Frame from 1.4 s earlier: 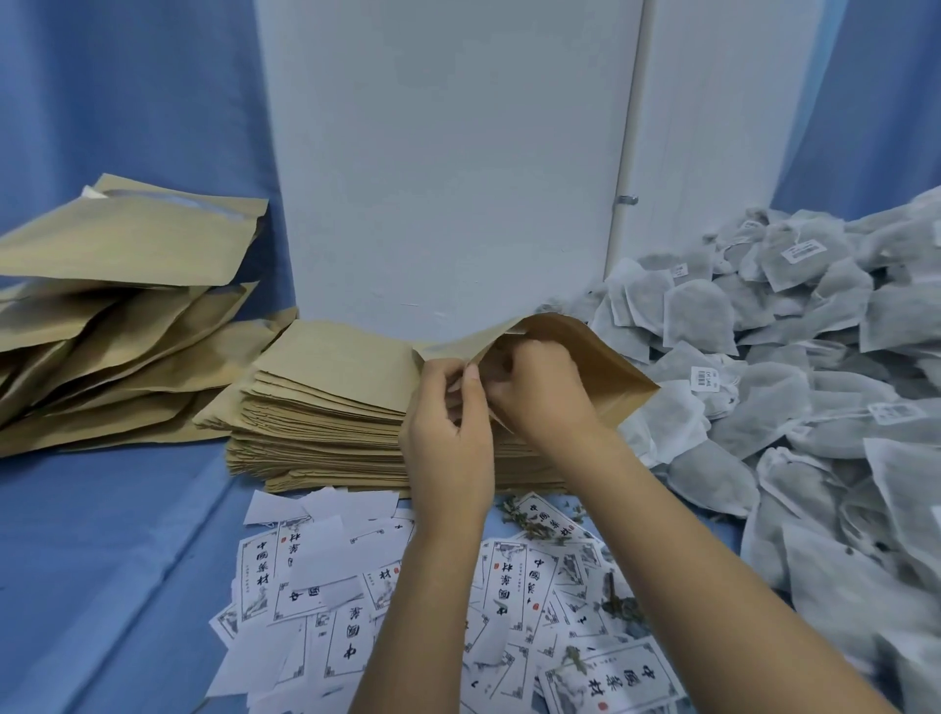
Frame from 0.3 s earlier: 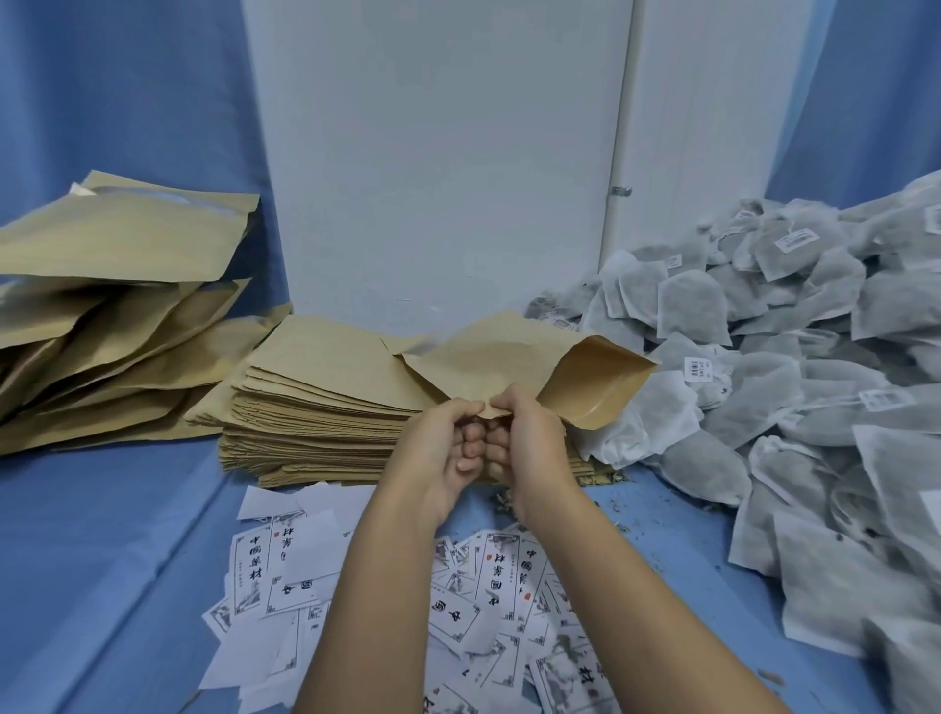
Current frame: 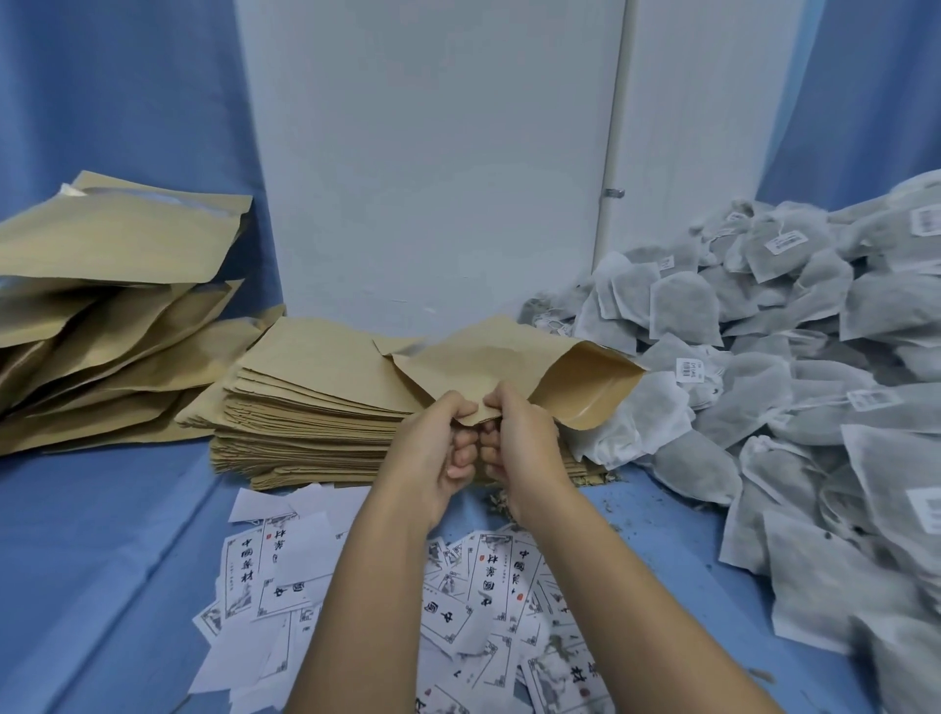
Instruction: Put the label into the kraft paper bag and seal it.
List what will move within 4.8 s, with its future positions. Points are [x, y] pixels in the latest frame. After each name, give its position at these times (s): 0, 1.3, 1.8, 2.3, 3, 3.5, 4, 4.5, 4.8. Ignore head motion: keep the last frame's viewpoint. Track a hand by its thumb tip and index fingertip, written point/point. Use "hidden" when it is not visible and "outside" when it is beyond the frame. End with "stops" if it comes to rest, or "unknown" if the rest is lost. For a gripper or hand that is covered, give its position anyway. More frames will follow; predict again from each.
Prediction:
kraft paper bag: [512, 371] [487, 371] [463, 373] [437, 373] [395, 370] [408, 374] [445, 376] [475, 372] [428, 373]
left hand: [478, 411]/[477, 424] [447, 401]/[448, 414] [451, 404]/[450, 416] [468, 406]/[477, 422] [470, 416]/[473, 432] [456, 412]/[463, 433] [426, 405]/[432, 423] [386, 393]/[391, 421] [402, 391]/[376, 389]
right hand: [488, 399]/[493, 421] [494, 397]/[497, 420] [497, 403]/[510, 419] [476, 411]/[485, 428] [474, 418]/[484, 432] [493, 399]/[499, 431] [529, 406]/[540, 426] [561, 408]/[570, 432] [501, 411]/[502, 433]

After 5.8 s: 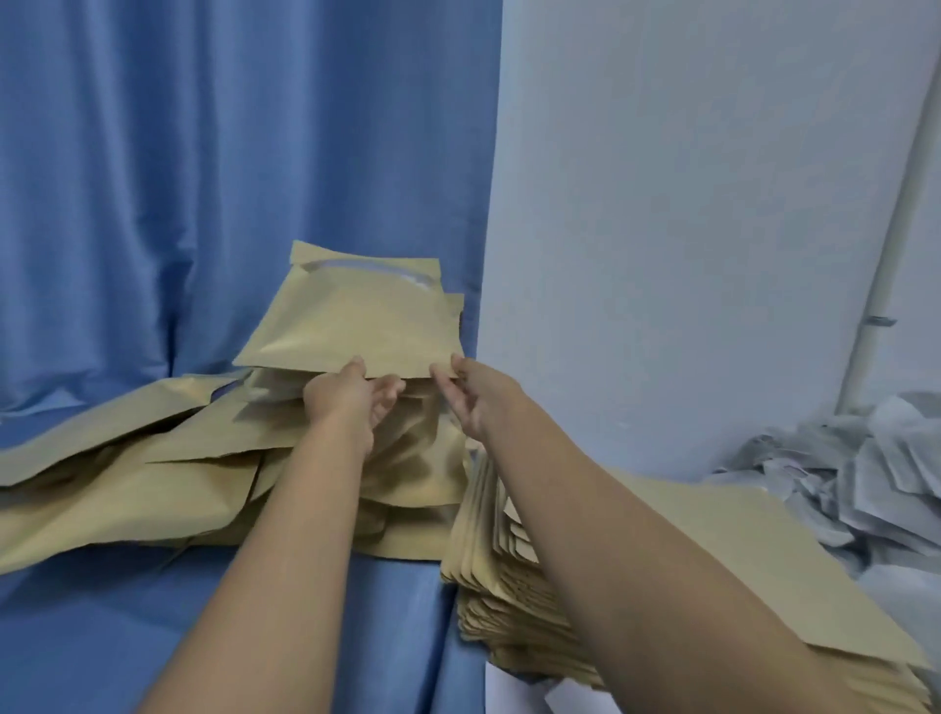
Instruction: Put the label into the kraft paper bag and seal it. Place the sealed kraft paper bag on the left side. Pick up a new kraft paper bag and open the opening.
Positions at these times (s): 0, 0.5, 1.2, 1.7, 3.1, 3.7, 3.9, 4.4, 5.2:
kraft paper bag: [357, 315] [315, 313] [357, 338] stops
kraft paper bag: [735, 552] [735, 552] [735, 552] [735, 552] [705, 551] [699, 551] [696, 548] [706, 551] [746, 556]
left hand: [358, 363]/[361, 364] [321, 345]/[325, 346] [485, 434]/[494, 423] [712, 653]/[736, 636] [810, 661]/[803, 610] [779, 661]/[784, 601] [786, 630]/[777, 589] [807, 629]/[802, 572] [699, 633]/[701, 578]
right hand: [441, 364]/[443, 367] [425, 369]/[422, 360] [549, 491]/[559, 464] [700, 604]/[684, 581] [820, 684]/[831, 651] [792, 681]/[806, 659] [779, 658]/[783, 639] [802, 669]/[833, 671] [844, 633]/[833, 600]

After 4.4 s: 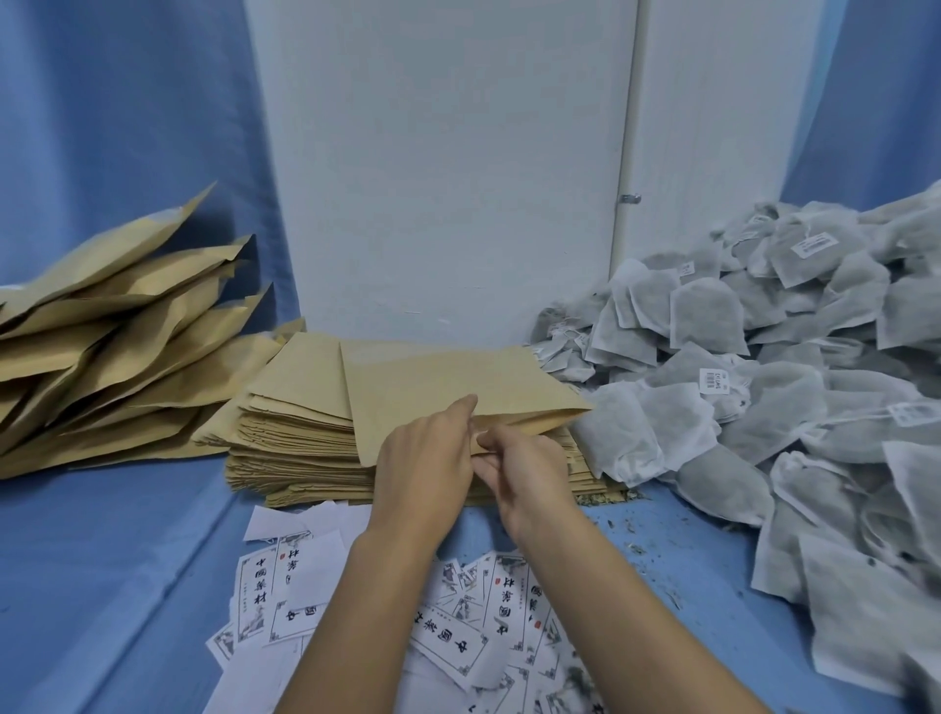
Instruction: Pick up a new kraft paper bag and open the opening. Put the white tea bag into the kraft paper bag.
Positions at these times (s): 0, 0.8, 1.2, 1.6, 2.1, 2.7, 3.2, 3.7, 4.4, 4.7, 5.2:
kraft paper bag: [451, 390] [484, 389] [452, 304] [438, 364] [440, 395] [465, 393] [509, 364] [521, 378] [512, 369] [494, 358] [475, 342]
bunch of white tea bags: [645, 428] [645, 428] [645, 428] [645, 428] [645, 428] [645, 428] [641, 414] [651, 409] [621, 407] [615, 390] [603, 391]
left hand: [464, 410]/[475, 376] [393, 432]/[408, 398] [404, 415]/[423, 378] [426, 446]/[427, 422] [394, 395]/[348, 358] [456, 382]/[450, 332] [453, 359]/[453, 323] [469, 366]/[471, 336] [433, 359]/[440, 344] [408, 355]/[421, 345] [379, 351]/[395, 335]
right hand: [479, 445]/[487, 437] [506, 413]/[505, 395] [492, 432]/[434, 381] [524, 420]/[479, 355] [527, 405]/[505, 358] [583, 346]/[572, 329] [592, 428]/[636, 381] [645, 423]/[705, 393] [599, 450]/[653, 385] [608, 423]/[652, 350] [594, 423]/[643, 344]

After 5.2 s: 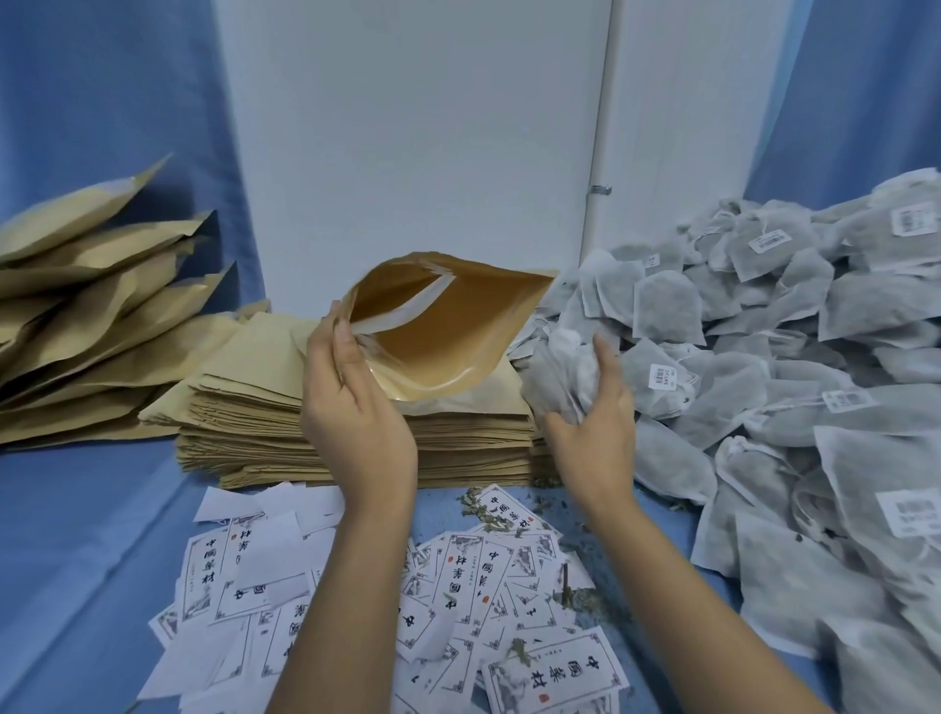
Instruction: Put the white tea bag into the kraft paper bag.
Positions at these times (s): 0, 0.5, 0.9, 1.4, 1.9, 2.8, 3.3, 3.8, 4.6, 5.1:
kraft paper bag: [437, 325] [439, 334] [422, 313] [399, 351] [380, 353] [435, 363] [456, 363] [487, 346] [493, 341] [490, 337]
bunch of white tea bags: [563, 377] [558, 389] [561, 346] [535, 439] [493, 430] [455, 376] [466, 355] [477, 335] [488, 329] [484, 327]
left hand: [330, 329]/[350, 314] [334, 338]/[356, 322] [310, 330]/[327, 315] [368, 345]/[364, 324] [396, 346]/[395, 331] [439, 361]/[436, 345] [449, 361]/[445, 343] [422, 326]/[439, 324] [416, 320]/[433, 322] [412, 318]/[427, 321]
right hand: [552, 407]/[601, 331] [540, 432]/[578, 380] [544, 368]/[545, 359] [555, 417]/[500, 388] [523, 422]/[482, 391] [480, 344]/[475, 385] [477, 352]/[469, 389] [593, 419]/[607, 405] [570, 395]/[574, 385] [563, 378]/[559, 369]

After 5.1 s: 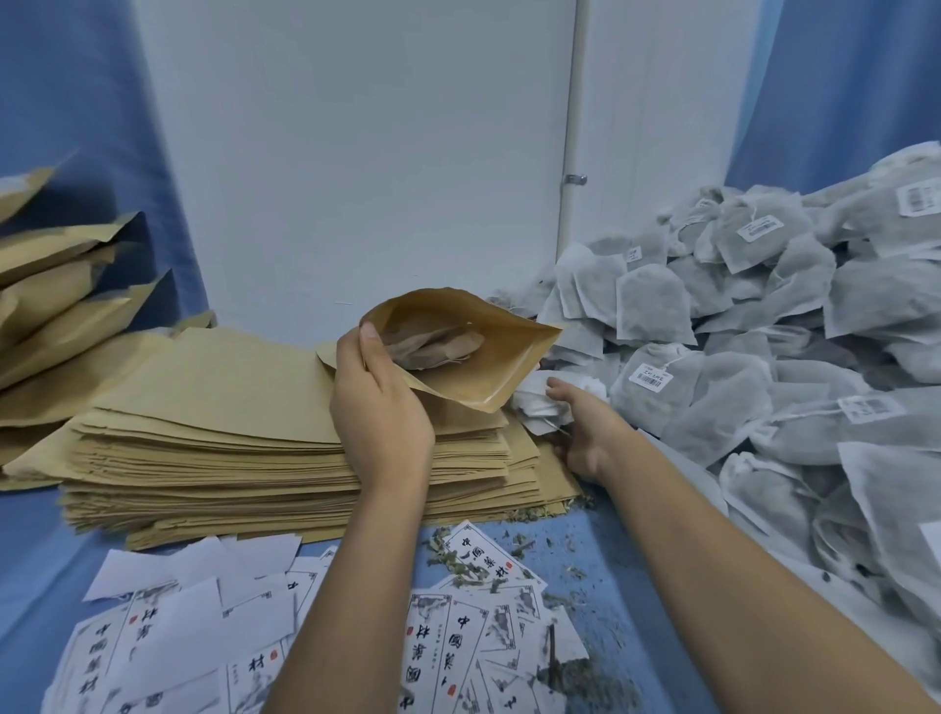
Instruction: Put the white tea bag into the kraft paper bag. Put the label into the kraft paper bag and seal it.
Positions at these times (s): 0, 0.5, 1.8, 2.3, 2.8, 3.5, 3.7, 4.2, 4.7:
kraft paper bag: [453, 350] [383, 300] [381, 377] [384, 377] [390, 381] [413, 386] [414, 387] [405, 379] [401, 389]
bunch of white tea bags: [435, 343] [355, 293] hidden hidden hidden hidden hidden hidden hidden
bunch of white tea bags: [551, 400] [492, 402] [429, 396] [403, 389] [403, 384] [403, 376] [404, 376] [401, 373] [384, 383]
white printed paper label: hidden hidden hidden hidden hidden [384, 643] [384, 643] [400, 597] [398, 406]
left hand: [355, 331]/[378, 334] [261, 305]/[298, 306] [382, 390]/[388, 361] [335, 380]/[369, 385] [338, 391]/[380, 391] [337, 384]/[347, 392] [336, 386]/[349, 390] [331, 389]/[347, 398] [321, 390]/[343, 409]
right hand: [543, 389]/[538, 379] [514, 380]/[491, 380] [434, 379]/[425, 398] [456, 357]/[444, 392] [392, 394]/[381, 373] [377, 584]/[384, 577] [394, 676]/[416, 586] [404, 529]/[392, 530] [447, 400]/[435, 395]

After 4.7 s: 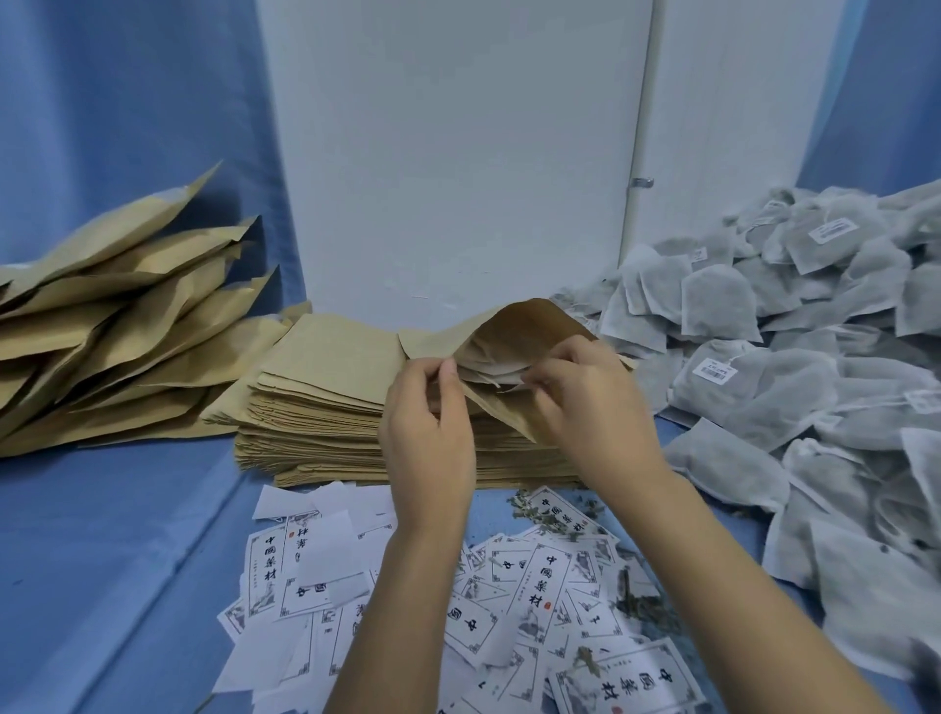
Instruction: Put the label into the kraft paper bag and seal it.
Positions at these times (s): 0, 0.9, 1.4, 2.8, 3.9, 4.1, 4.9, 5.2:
kraft paper bag: [512, 361] [535, 362] [542, 366] [527, 371] [495, 371] [475, 371] [415, 371] [423, 373]
bunch of white tea bags: [497, 356] [528, 357] [584, 364] hidden hidden hidden hidden hidden
left hand: [448, 360]/[467, 375] [453, 344]/[457, 362] [511, 409]/[511, 421] [502, 422]/[487, 429] [507, 413]/[507, 431] [495, 414]/[492, 429] [487, 422]/[495, 438] [468, 414]/[481, 439]
right hand: [539, 375]/[526, 372] [476, 418]/[487, 500] [513, 403]/[515, 425] [553, 409]/[568, 421] [517, 413]/[529, 435] [517, 417]/[539, 431] [493, 418]/[499, 442] [512, 413]/[524, 443]

